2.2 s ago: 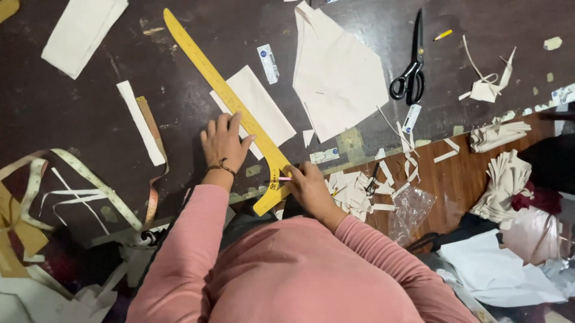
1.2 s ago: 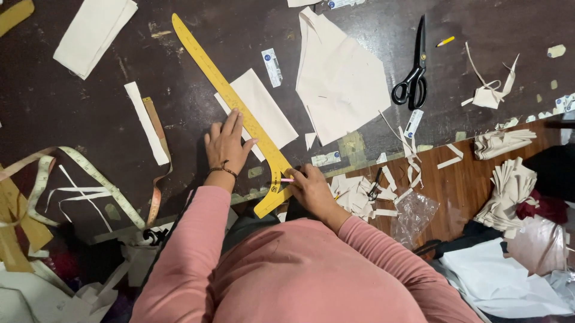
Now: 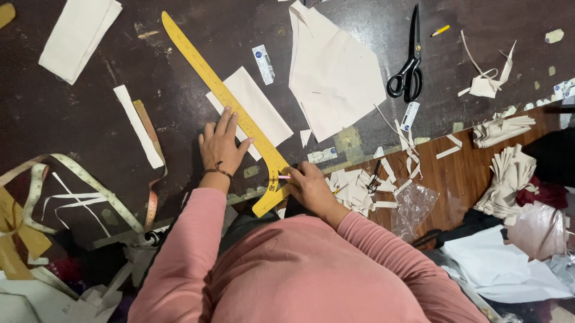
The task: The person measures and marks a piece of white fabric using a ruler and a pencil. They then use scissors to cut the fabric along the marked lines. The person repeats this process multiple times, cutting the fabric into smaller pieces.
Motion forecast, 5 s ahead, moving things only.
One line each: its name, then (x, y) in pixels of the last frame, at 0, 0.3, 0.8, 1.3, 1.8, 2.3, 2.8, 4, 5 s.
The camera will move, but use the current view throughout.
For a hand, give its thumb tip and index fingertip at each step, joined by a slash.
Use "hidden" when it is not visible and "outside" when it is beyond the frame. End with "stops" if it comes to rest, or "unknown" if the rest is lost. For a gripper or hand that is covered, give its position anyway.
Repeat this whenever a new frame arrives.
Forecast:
yellow L-shaped ruler: (236, 112) (237, 113) (237, 113) (237, 112) (237, 111) (237, 111) (235, 111) (231, 107) (265, 45)
pink pencil: (287, 177) (286, 178) (286, 178) (287, 178) (286, 176) (285, 140) (280, 129) (258, 119) (313, 106)
left hand: (251, 138)/(235, 115) (251, 138)/(235, 115) (251, 139)/(235, 115) (251, 137)/(236, 114) (254, 139)/(236, 114) (256, 143)/(235, 115) (253, 142)/(234, 113) (253, 141)/(233, 113) (253, 148)/(246, 128)
right hand: (288, 187)/(286, 171) (288, 188)/(287, 172) (288, 189)/(286, 171) (288, 189)/(287, 172) (286, 189)/(286, 171) (290, 153)/(286, 142) (278, 130)/(283, 128) (254, 123)/(252, 117) (323, 115)/(314, 110)

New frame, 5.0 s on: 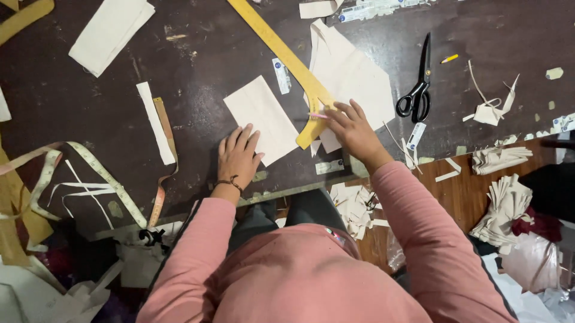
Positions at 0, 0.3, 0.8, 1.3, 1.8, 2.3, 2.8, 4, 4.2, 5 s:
black scissors: (422, 84) (422, 83) (374, 146) (305, 194) (291, 193) (289, 193) (280, 183) (265, 160) (260, 153) (254, 139)
white rectangular fabric piece: (262, 119) (262, 119) (262, 119) (252, 134) (248, 135) (249, 135) (249, 134) (246, 133) stops
left hand: (264, 152)/(258, 132) (257, 161)/(250, 140) (258, 161)/(245, 136) (256, 165)/(243, 137) stops
right hand: (334, 126)/(326, 121) (411, 109)/(423, 107) (363, 163)/(371, 155) (306, 214)/(313, 213) (291, 214)/(300, 216) (285, 216)/(300, 220) (272, 206)/(291, 212) (261, 178)/(277, 184) (255, 176)/(269, 177) (253, 159)/(263, 163)

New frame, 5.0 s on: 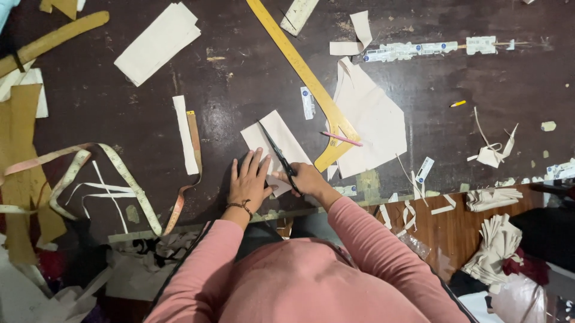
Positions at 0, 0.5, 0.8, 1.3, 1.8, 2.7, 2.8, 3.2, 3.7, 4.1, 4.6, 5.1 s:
black scissors: (283, 160) (323, 186) (340, 206) (327, 215) (325, 224) (317, 220) (318, 220) (317, 209) (312, 190) (312, 178) (312, 158) (388, 154)
white rectangular fabric piece: (276, 151) (290, 146) (289, 149) (290, 150) (291, 153) (298, 166) (298, 166) (298, 166) (294, 162) (295, 159) (295, 162) (294, 164)
white fabric strip: hidden (255, 154) (255, 157) (255, 157) (255, 157) (255, 157) (255, 157) (255, 157) (255, 157) (255, 157) (255, 157) (263, 169)
left hand: (275, 186)/(269, 157) (289, 171)/(284, 155) (297, 176)/(292, 152) (296, 178)/(289, 147) (295, 181)/(290, 151) (301, 196)/(297, 163) (301, 196)/(297, 163) (301, 196)/(297, 161) (299, 196)/(297, 160) (297, 195)/(297, 160) (297, 195)/(294, 158) (258, 141)/(255, 127)
right hand: (279, 178)/(287, 182) (321, 209)/(331, 217) (348, 226)/(351, 239) (336, 227)/(333, 241) (338, 238)/(329, 253) (331, 233)/(320, 247) (332, 234)/(322, 248) (331, 222)/(320, 237) (329, 197)/(314, 216) (325, 184)/(315, 204) (320, 164)/(314, 182) (369, 172)/(388, 175)

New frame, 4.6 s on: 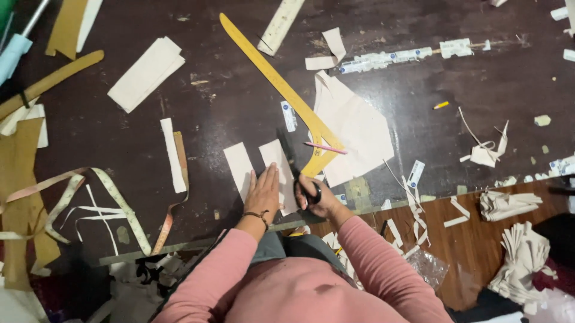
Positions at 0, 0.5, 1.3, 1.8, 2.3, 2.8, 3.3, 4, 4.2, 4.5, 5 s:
yellow L-shaped ruler: (286, 92) (286, 92) (286, 92) (286, 92) (286, 92) (286, 92) (286, 92) (283, 97) (336, 77) (400, 67) (399, 61)
pink pencil: (325, 148) (325, 148) (325, 148) (325, 148) (325, 148) (325, 148) (325, 148) (319, 137) (362, 124) (425, 104) (453, 116)
black scissors: (294, 169) (373, 161) (370, 158) (370, 158) (370, 158) (370, 158) (370, 158) (370, 158) (370, 158) (370, 158) (396, 140)
white rectangular fabric piece: (279, 175) (278, 176) (282, 180) (257, 191) (209, 164) (126, 103) (144, 77) stops
white fabric strip: (242, 173) (248, 184) (243, 188) (240, 181) (190, 167) (93, 101) hidden hidden hidden hidden hidden
large angular white fabric piece: (351, 128) (351, 128) (351, 128) (351, 128) (351, 128) (351, 128) (351, 128) (351, 128) (351, 128) (351, 128) (336, 131)
left hand: (282, 207)/(277, 171) (241, 157)/(237, 143) (232, 172)/(225, 157) (233, 171)/(234, 164) (211, 181)/(184, 158) (89, 136)/(81, 134) (227, 173)/(225, 165) (330, 201)/(331, 193) (331, 200)/(335, 184) (327, 201)/(327, 182) (317, 169)/(316, 166)
right hand: (299, 172)/(296, 192) (352, 178)/(373, 180) (273, 159)/(275, 148) (244, 186)/(240, 182) (181, 162)/(177, 152) (93, 55)/(88, 45) (320, 120)/(324, 113) (321, 144)/(328, 136) (380, 114)/(381, 108) (422, 107)/(434, 96) (388, 149)/(391, 130)

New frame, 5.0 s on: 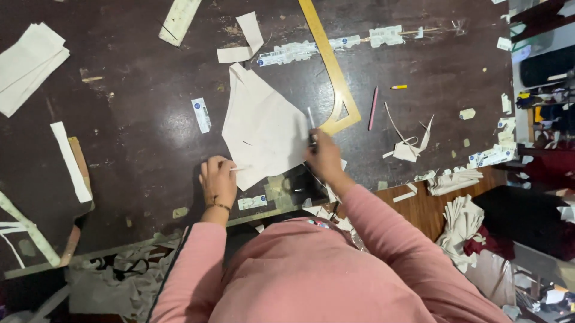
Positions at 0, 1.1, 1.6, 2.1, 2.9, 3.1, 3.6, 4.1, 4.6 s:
black scissors: (314, 144) (331, 175) (331, 175) (331, 175) (331, 175) (331, 175) (355, 152) (202, 222) (169, 216)
large angular white fabric piece: (262, 128) (229, 154) (93, 66) (51, 43) (168, 154) (186, 144) (189, 141) (185, 149) (182, 148)
jagged white fabric offcut: hidden hidden hidden outside (68, 212) (77, 203) (97, 213) stops
left hand: (235, 172)/(233, 171) (162, 179)/(159, 168) outside outside (125, 251)/(120, 235) (140, 245)/(136, 239) (159, 239)/(154, 241) (148, 246)/(148, 247) (153, 245)/(154, 244)
right hand: (308, 152)/(311, 132) (273, 165)/(273, 157) (146, 56)/(159, 53) (65, 21)/(80, 22) (203, 178)/(182, 155) (238, 165)/(234, 156) (351, 158)/(362, 157) (224, 216)/(236, 214) (190, 215)/(207, 204)

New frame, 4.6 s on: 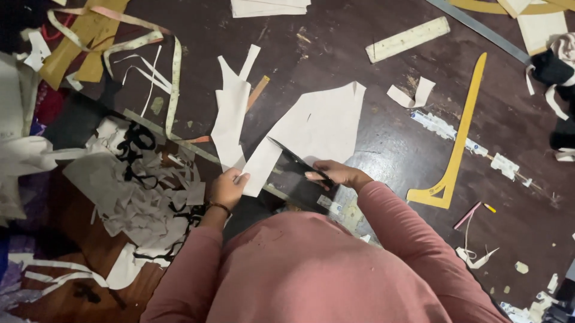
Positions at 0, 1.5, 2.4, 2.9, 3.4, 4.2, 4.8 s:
black scissors: (305, 166) (437, 231) (444, 230) stops
large angular white fabric piece: (322, 126) (318, 125) (318, 125) (318, 125) (318, 125) (322, 126) (312, 138)
left hand: (249, 176)/(243, 176) (219, 271)/(226, 263) (228, 240)/(230, 232) (226, 239)/(222, 235) (228, 247)/(226, 238) (269, 167)/(275, 158) (268, 173)/(274, 162)
right hand: (304, 177)/(315, 179) (423, 230)/(430, 248) unknown

